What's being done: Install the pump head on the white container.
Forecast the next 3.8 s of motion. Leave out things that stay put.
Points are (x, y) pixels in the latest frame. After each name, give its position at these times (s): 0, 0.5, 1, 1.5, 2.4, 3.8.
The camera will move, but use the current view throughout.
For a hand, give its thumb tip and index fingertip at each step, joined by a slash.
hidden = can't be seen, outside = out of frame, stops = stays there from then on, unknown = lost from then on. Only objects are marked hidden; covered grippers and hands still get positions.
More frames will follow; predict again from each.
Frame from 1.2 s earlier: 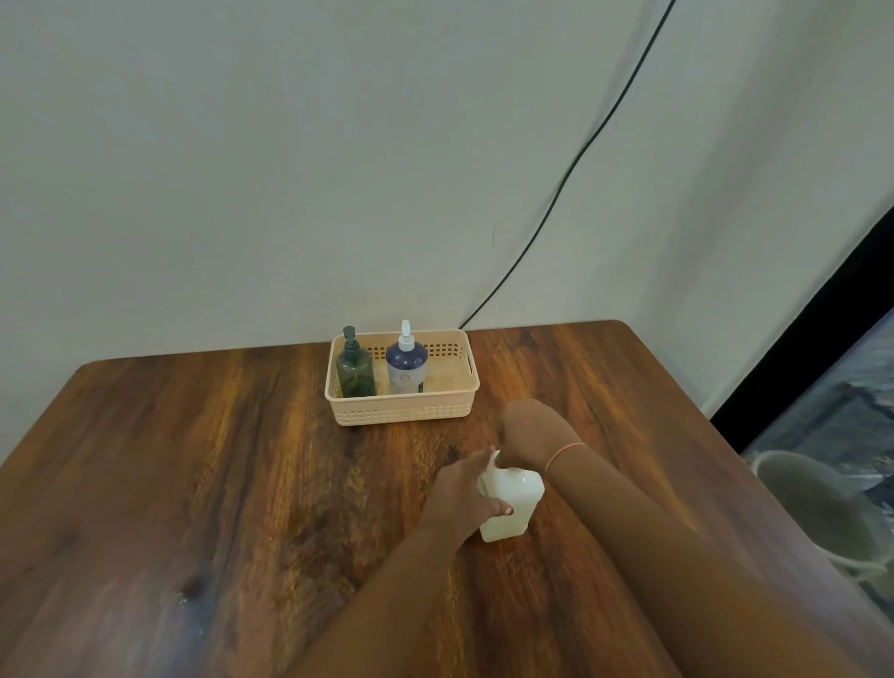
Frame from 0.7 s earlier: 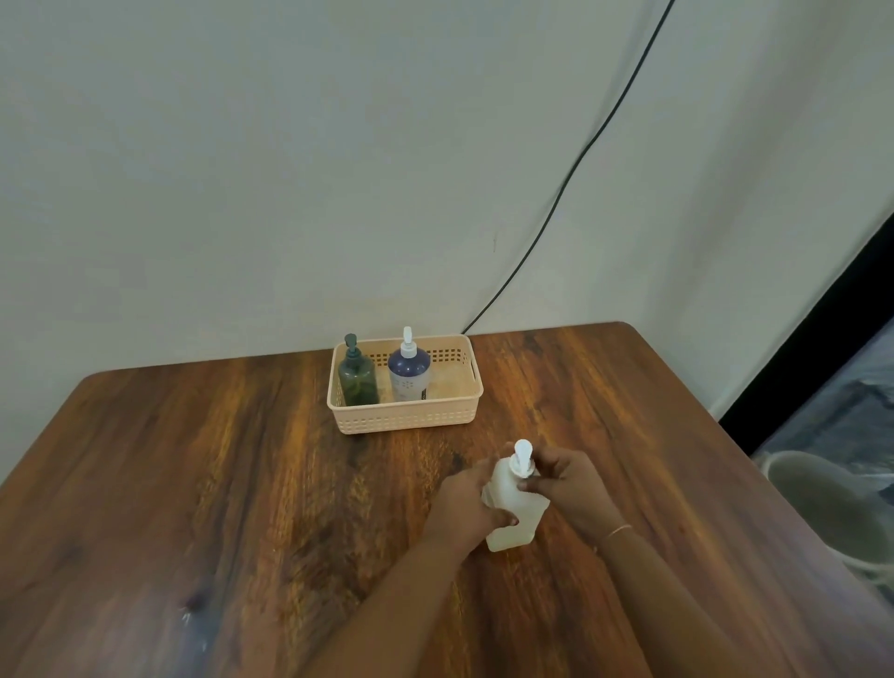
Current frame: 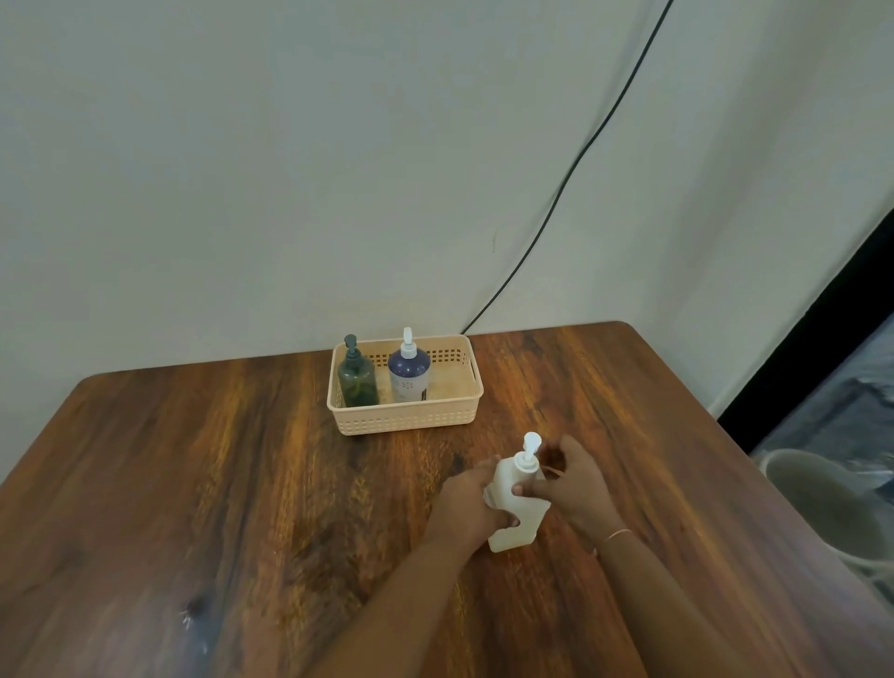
white plastic container: (517, 507) (514, 508) (516, 507) (515, 508) (515, 508) (514, 368)
white pump head: (529, 452) (528, 452) (531, 450) (530, 459) (529, 451) (521, 329)
left hand: (518, 519)/(495, 453) (516, 518)/(494, 451) (516, 521)/(494, 452) (516, 520)/(495, 451) (516, 521)/(495, 451) (511, 388)/(507, 357)
right hand: (511, 487)/(530, 457) (504, 487)/(527, 460) (508, 494)/(532, 458) (515, 486)/(519, 454) (512, 483)/(521, 456) (516, 391)/(522, 369)

